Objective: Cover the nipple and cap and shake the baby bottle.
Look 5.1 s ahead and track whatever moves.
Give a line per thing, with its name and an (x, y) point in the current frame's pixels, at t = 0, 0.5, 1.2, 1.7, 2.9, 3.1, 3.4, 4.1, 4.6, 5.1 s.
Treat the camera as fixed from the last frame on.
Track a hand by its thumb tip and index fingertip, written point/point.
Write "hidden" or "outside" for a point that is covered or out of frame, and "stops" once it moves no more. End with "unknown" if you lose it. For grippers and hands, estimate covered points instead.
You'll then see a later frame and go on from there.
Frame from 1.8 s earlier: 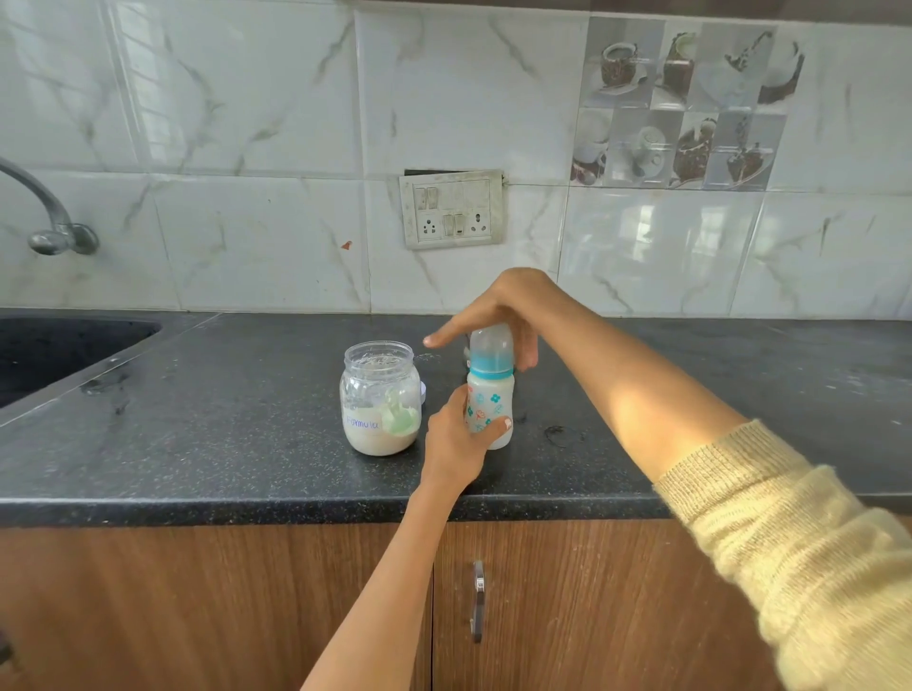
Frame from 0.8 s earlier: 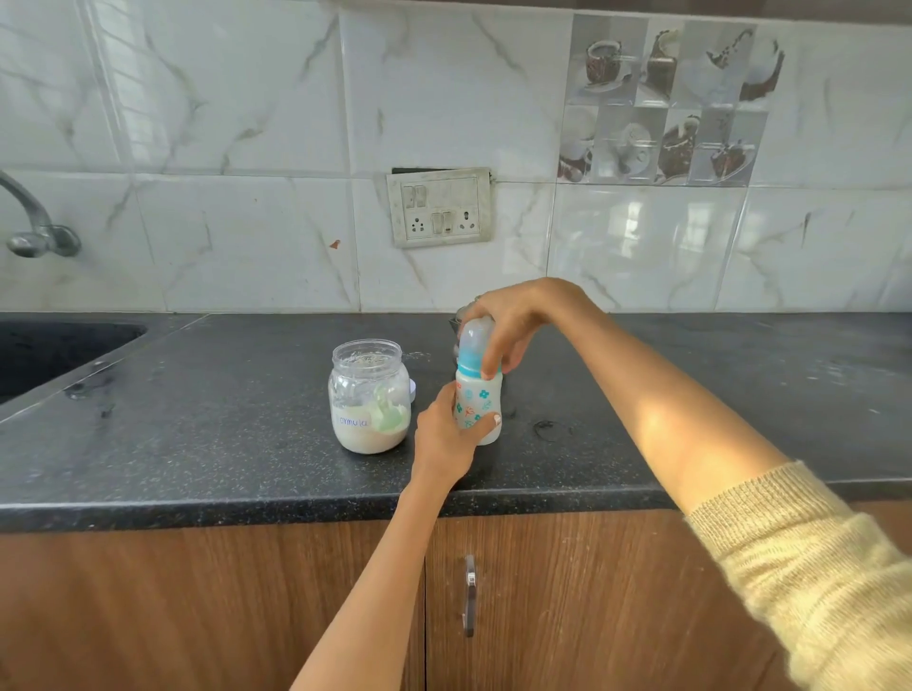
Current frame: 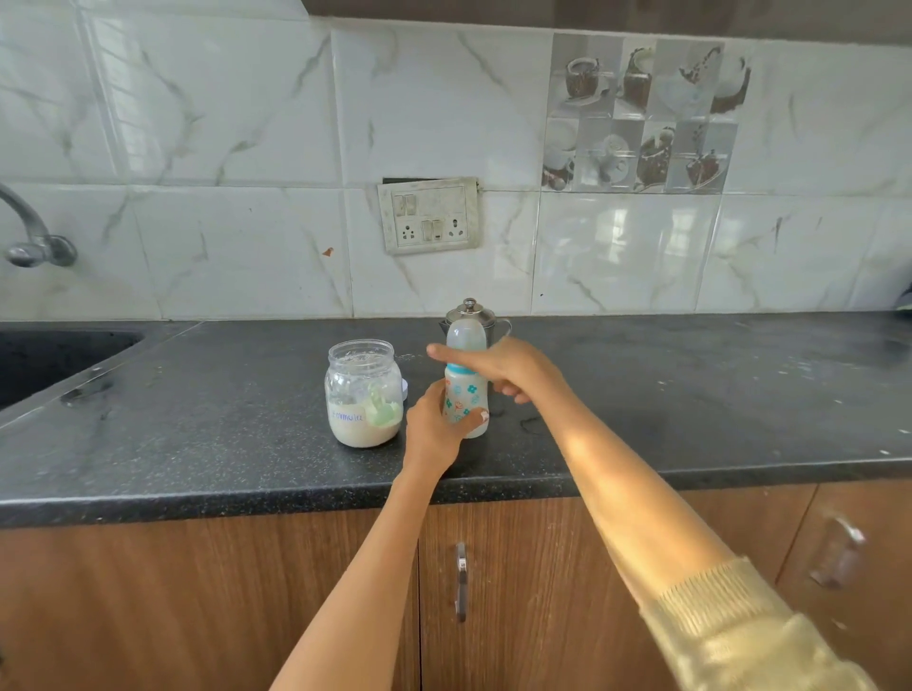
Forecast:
baby bottle with teal collar and clear cap: (466, 379) (466, 375) (477, 371) (482, 344) (474, 366) (477, 365) (476, 356) (479, 371) (475, 374) (471, 369)
left hand: (485, 416)/(456, 384) (490, 435)/(455, 392) (494, 434)/(442, 390) (494, 433)/(441, 388) (493, 428)/(440, 387) (493, 428)/(438, 387) (494, 430)/(444, 392) (482, 420)/(458, 388) (486, 424)/(458, 397) (494, 426)/(451, 393)
right hand: (427, 349)/(480, 372) (442, 398)/(468, 311) (459, 386)/(480, 306) (466, 369)/(491, 293) (468, 379)/(481, 302) (471, 379)/(484, 301) (468, 368)/(487, 292) (469, 394)/(490, 315) (463, 390)/(472, 366) (463, 374)/(469, 349)

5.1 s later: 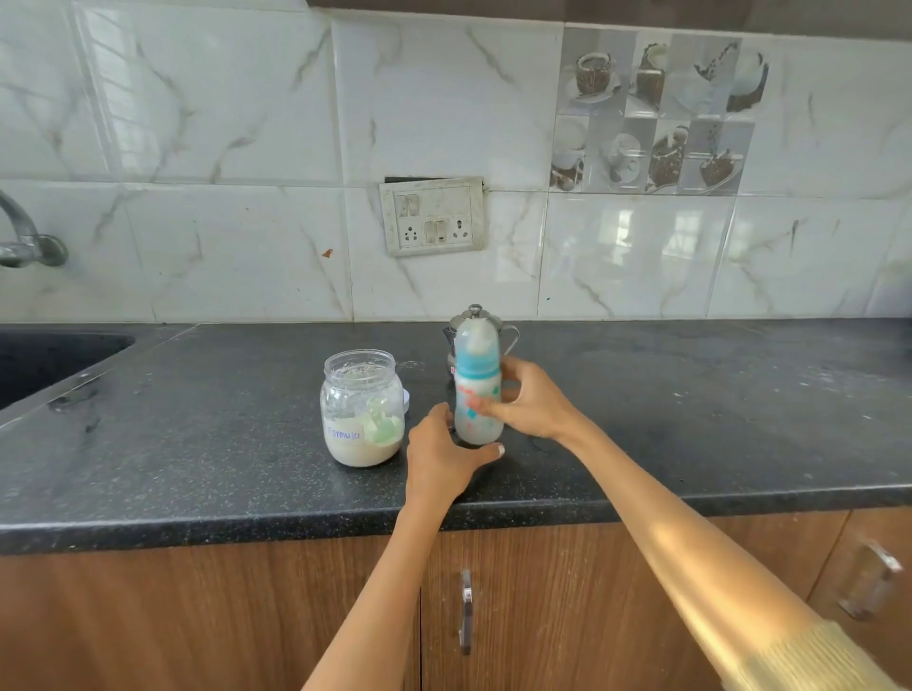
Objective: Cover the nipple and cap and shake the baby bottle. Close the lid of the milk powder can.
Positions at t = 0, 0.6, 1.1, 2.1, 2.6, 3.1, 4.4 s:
baby bottle with teal collar and clear cap: (477, 382) (483, 380) (487, 371) (485, 375) (484, 389) (484, 391) (557, 341)
left hand: (502, 444)/(456, 407) (501, 445)/(453, 405) (500, 447)/(448, 403) (498, 449)/(451, 406) (490, 438)/(468, 403) (475, 440)/(462, 403) (545, 373)/(536, 361)
right hand: (469, 388)/(475, 360) (476, 386)/(479, 361) (479, 379)/(484, 354) (476, 386)/(478, 359) (484, 418)/(494, 380) (482, 434)/(497, 399) (562, 374)/(566, 359)

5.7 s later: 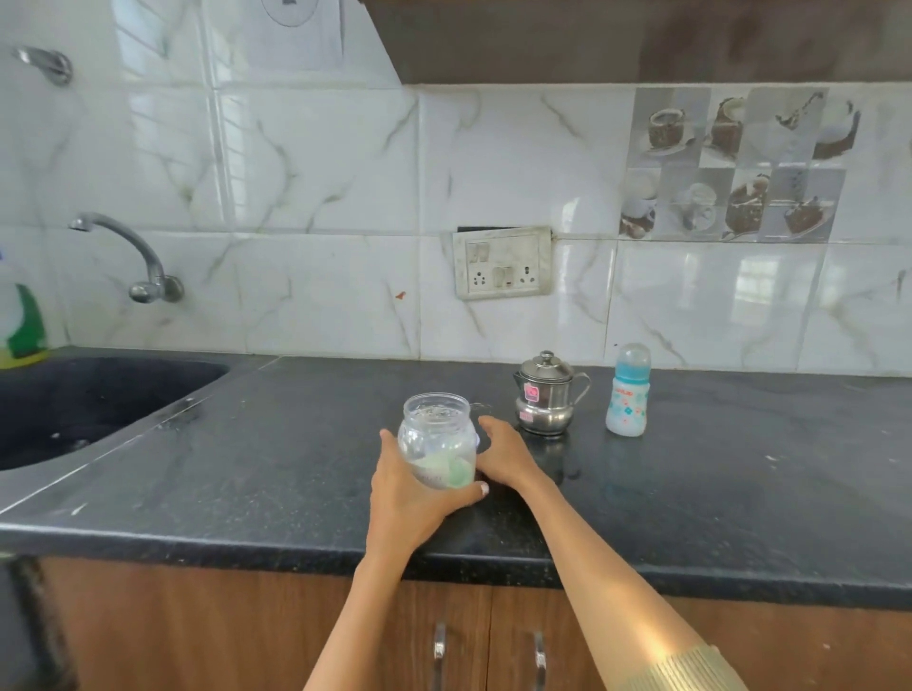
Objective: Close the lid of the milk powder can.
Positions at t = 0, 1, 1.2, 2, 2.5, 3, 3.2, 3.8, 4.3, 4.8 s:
clear milk powder jar: (437, 443) (433, 447) (433, 449) (434, 453) (434, 453) (434, 455) (434, 456) (433, 457) (432, 443) (426, 403)
lavender jar lid: hidden (446, 395) (431, 399) (433, 407) (433, 408) (433, 409) (433, 409) (434, 408) (431, 398) (426, 366)
left hand: (492, 488)/(395, 425) (471, 480)/(416, 434) (469, 481)/(413, 436) (469, 480)/(415, 440) (469, 482)/(418, 442) (467, 479)/(414, 438) (467, 479)/(412, 435) (424, 465)/(389, 442) (403, 457)/(411, 434) (404, 416)/(406, 403)
right hand: (458, 452)/(478, 422) (483, 436)/(430, 381) (474, 426)/(407, 391) (426, 454)/(391, 416) (397, 372)/(474, 370) (407, 424)/(431, 377) (413, 427)/(451, 397) (439, 492)/(463, 445) (437, 471)/(459, 438) (432, 427)/(448, 403)

